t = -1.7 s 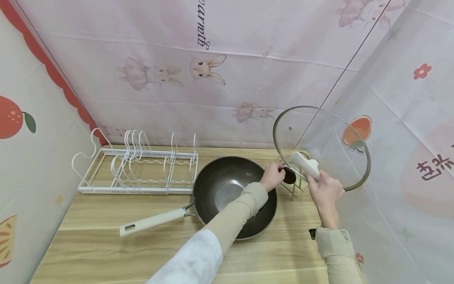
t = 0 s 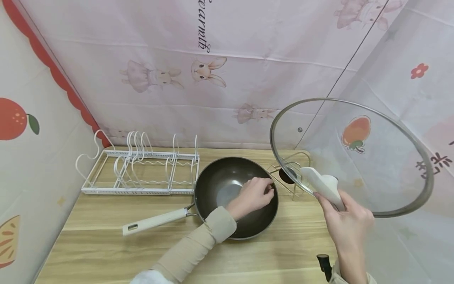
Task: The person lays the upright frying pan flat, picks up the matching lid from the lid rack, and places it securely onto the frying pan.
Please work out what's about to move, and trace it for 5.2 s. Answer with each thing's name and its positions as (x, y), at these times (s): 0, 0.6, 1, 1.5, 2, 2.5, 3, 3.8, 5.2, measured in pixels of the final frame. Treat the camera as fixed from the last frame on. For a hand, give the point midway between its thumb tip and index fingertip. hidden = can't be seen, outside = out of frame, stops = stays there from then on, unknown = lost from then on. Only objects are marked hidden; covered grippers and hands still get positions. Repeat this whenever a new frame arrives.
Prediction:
glass pan lid with white handle: (351, 158) (343, 165) (332, 169) (316, 174) (295, 171) (280, 163) (266, 158) (252, 164) (240, 187)
left hand: (269, 188) (250, 202) (233, 211) (194, 215) (169, 216) stops
right hand: (320, 197) (310, 205) (305, 215) (295, 223) (286, 224) (279, 215) (272, 203) (267, 190) (250, 196)

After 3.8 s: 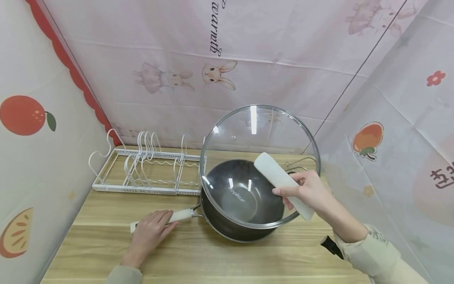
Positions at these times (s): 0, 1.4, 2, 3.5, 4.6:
glass pan lid with white handle: (260, 166) (247, 190) (245, 197) (243, 200) (242, 200)
right hand: (274, 193) (257, 199) (252, 204) (247, 205) (246, 207)

